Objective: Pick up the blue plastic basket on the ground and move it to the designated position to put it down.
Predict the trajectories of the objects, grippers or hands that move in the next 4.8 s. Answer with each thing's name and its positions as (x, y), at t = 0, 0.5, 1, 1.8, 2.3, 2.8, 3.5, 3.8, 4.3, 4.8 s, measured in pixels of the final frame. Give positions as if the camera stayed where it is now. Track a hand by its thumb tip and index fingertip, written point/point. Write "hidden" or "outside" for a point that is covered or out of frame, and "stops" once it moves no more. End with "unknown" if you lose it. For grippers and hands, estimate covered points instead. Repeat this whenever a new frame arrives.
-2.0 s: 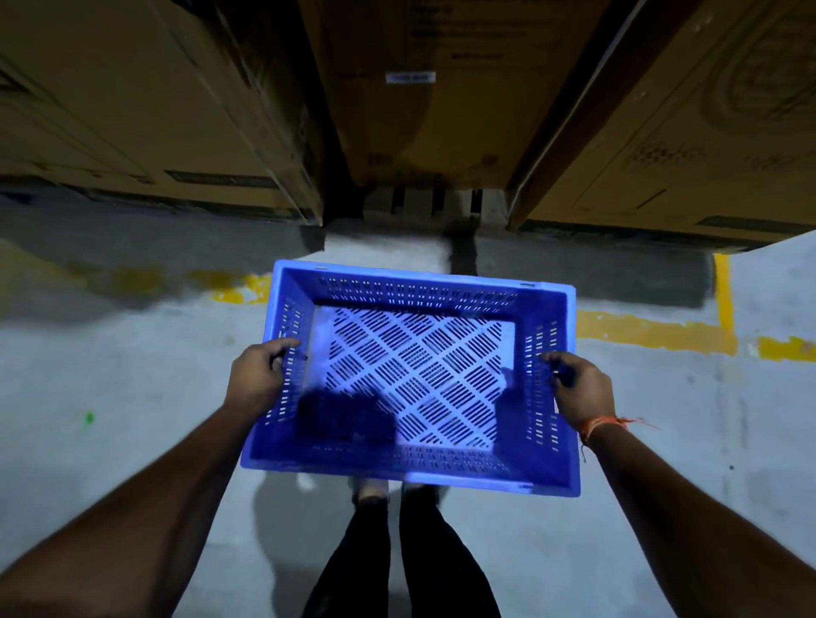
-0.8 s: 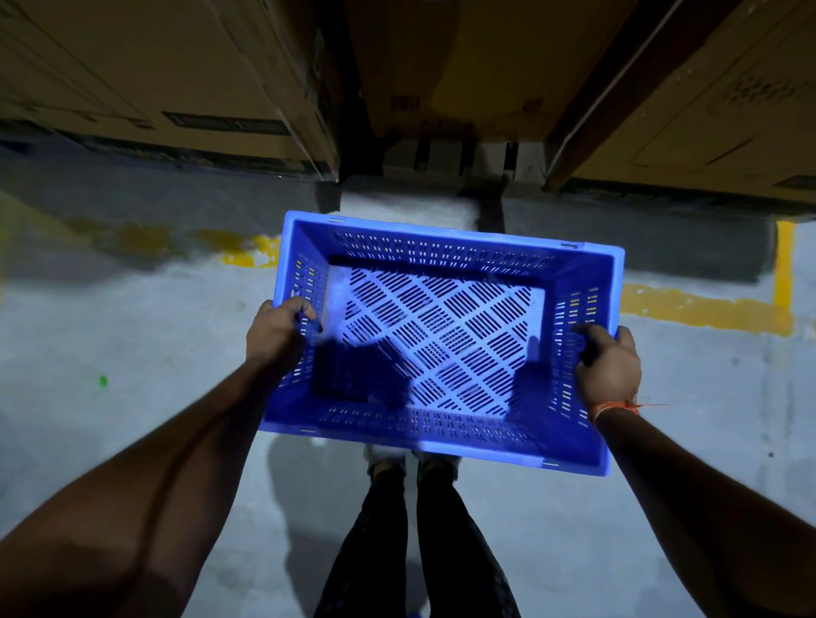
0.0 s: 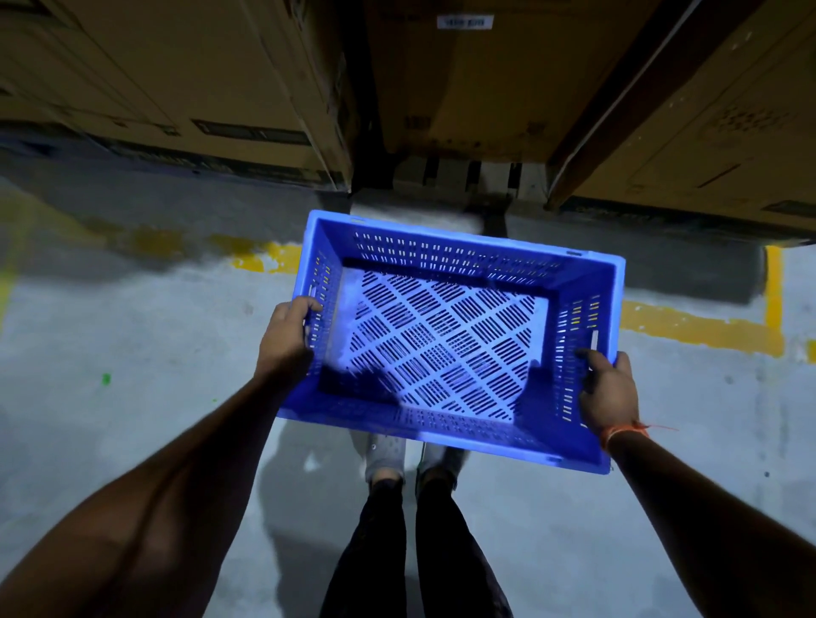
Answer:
blue perforated plastic basket: (450, 342) (265, 380) stops
left hand: (303, 334)/(318, 311) (302, 343)/(315, 310) (109, 365)/(103, 302) outside outside outside outside outside outside outside
right hand: (590, 387)/(582, 356) (589, 389)/(594, 352) (490, 326)/(463, 282) outside outside outside outside outside outside outside

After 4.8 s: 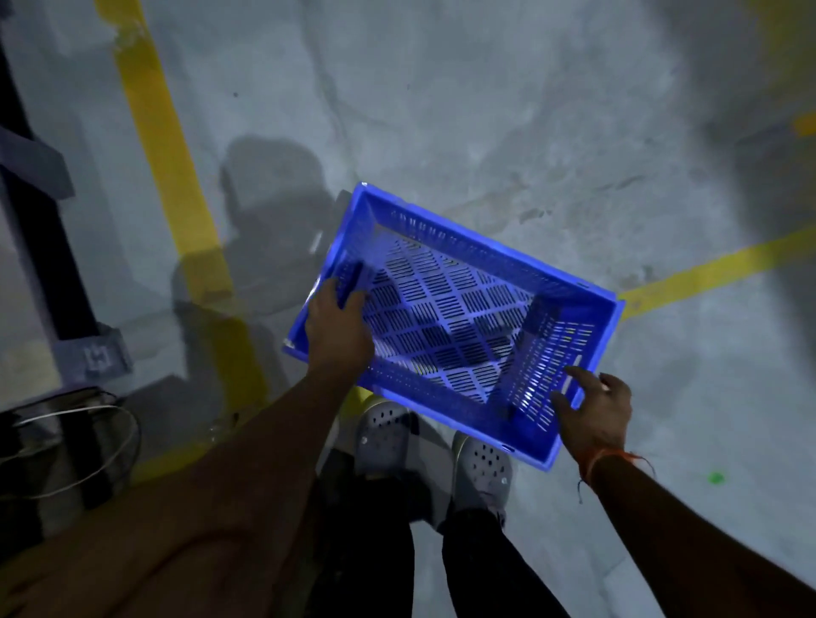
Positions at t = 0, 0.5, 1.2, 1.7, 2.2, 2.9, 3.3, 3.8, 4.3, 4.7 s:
blue perforated plastic basket: (453, 325) (461, 321) (496, 356) outside hidden hidden hidden hidden hidden hidden
left hand: (360, 330)/(361, 299) (343, 305)/(344, 276) (305, 300)/(332, 271) unknown
right hand: (554, 398)/(570, 375) (544, 377)/(549, 369) (686, 424)/(675, 403) unknown

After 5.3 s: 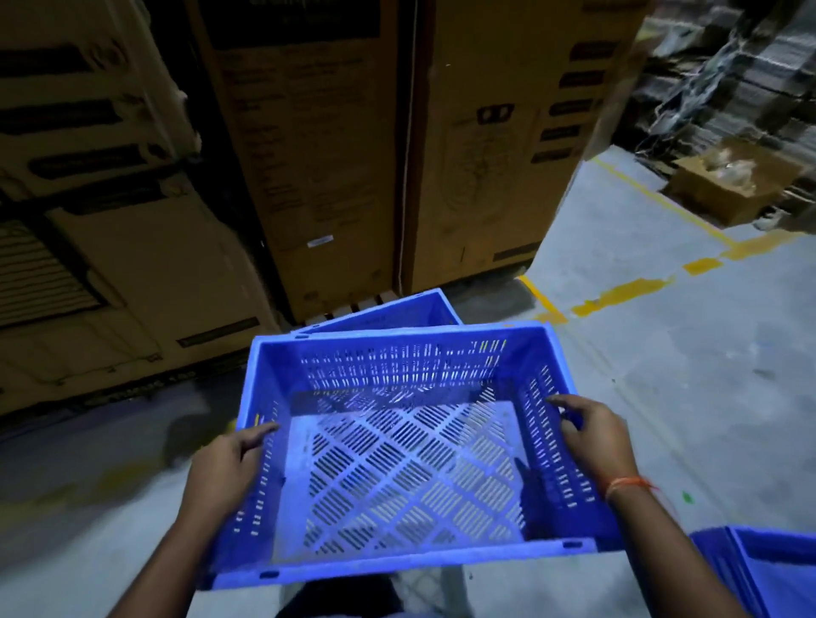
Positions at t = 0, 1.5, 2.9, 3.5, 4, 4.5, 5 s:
blue perforated plastic basket: (408, 461) (389, 319) (387, 311) (387, 312) stops
left hand: (258, 448)/(280, 425) (295, 351)/(297, 335) (293, 345)/(292, 325) (295, 344)/(294, 329) (293, 352)/(299, 339) (297, 349)/(301, 340) (297, 352)/(307, 342)
right hand: (566, 430)/(547, 406) (474, 293)/(463, 289) (468, 290)/(458, 279) (467, 290)/(457, 281) (468, 290)/(459, 284) (472, 295)/(462, 289) (470, 295)/(462, 291)

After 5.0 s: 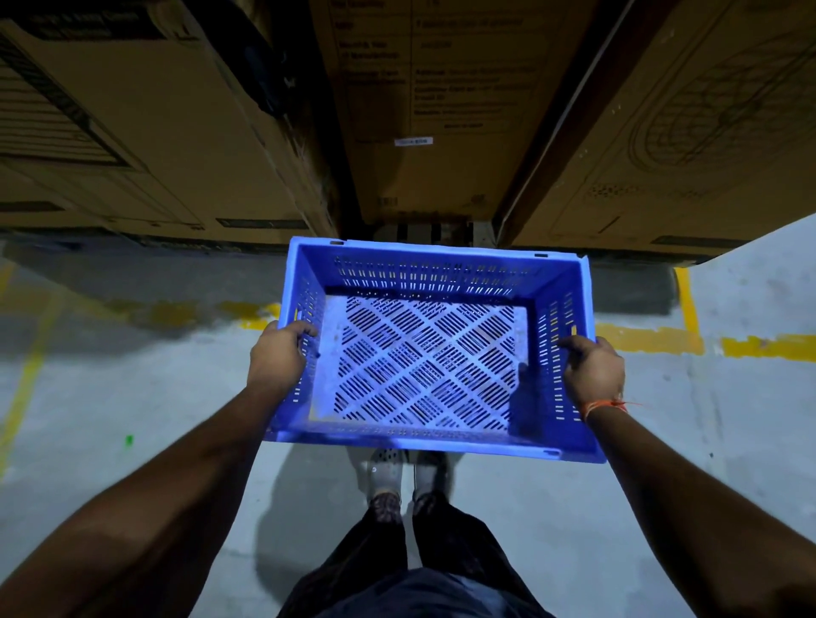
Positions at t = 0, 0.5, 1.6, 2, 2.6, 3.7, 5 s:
blue perforated plastic basket: (433, 353) (434, 354) (434, 358) (434, 350) (446, 375) stops
left hand: (295, 349)/(313, 336) (293, 346)/(313, 336) (296, 354)/(309, 345) (290, 346)/(309, 337) (313, 335)/(308, 309) (601, 363)/(626, 338) outside
right hand: (573, 361)/(563, 345) (572, 360)/(561, 344) (575, 372)/(563, 360) (575, 365)/(564, 351) (567, 359)/(575, 334) (721, 484)/(741, 451) outside

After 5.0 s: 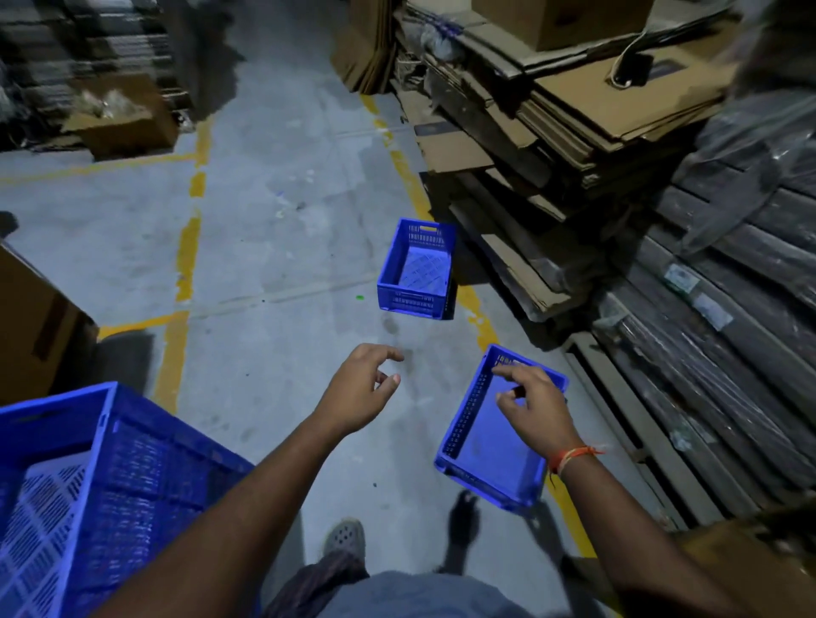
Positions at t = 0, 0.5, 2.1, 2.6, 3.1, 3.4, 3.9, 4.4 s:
blue perforated plastic basket: (418, 269) (418, 269) (418, 269) (418, 269) (420, 270) (405, 257) (363, 234) (365, 300)
left hand: (395, 377)/(402, 359) (358, 313)/(365, 300) (399, 161)/(406, 166) (411, 216)/(418, 218) (422, 231)/(427, 234) (421, 214)/(426, 218) (414, 179)/(423, 189) (460, 246)/(458, 256)
right hand: (503, 397)/(494, 373) (448, 342)/(440, 324) (396, 203)/(404, 210) (395, 251)/(403, 257) (408, 285)/(411, 289) (385, 279)/(394, 278) (294, 250)/(309, 259) (248, 315)/(259, 327)

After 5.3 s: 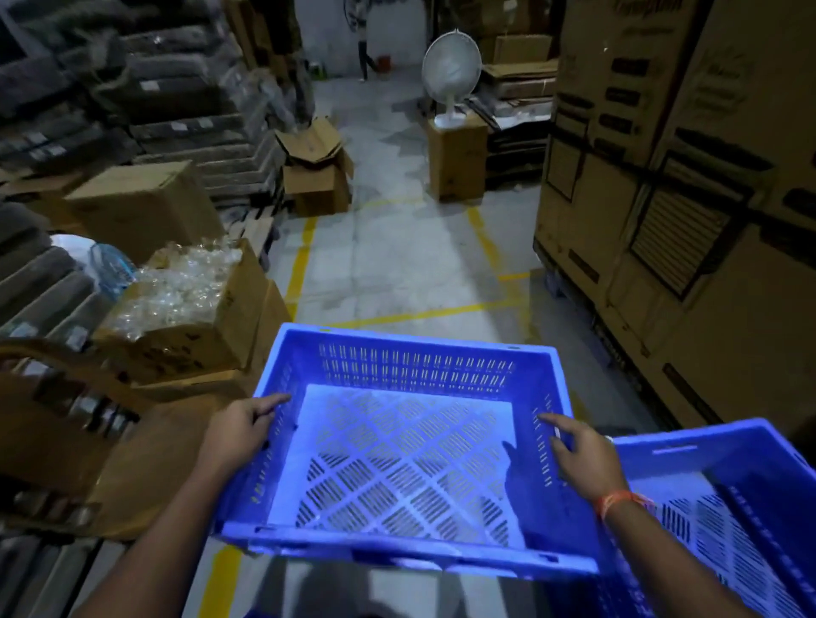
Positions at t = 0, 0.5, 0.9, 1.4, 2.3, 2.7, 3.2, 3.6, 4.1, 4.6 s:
blue perforated plastic basket: (411, 452) (450, 347) (499, 332) (603, 407) outside outside outside outside outside outside
left hand: (268, 420)/(292, 401) (353, 303)/(369, 299) (423, 274)/(435, 273) (528, 305)/(541, 309) (719, 391)/(740, 402) (744, 399)/(765, 410) (751, 400)/(773, 406) (749, 407)/(770, 408) (743, 407)/(763, 413) (740, 407)/(762, 415)
right hand: (554, 445)/(541, 421) (582, 374)/(578, 357) (646, 391)/(645, 376) outside outside outside outside outside outside outside

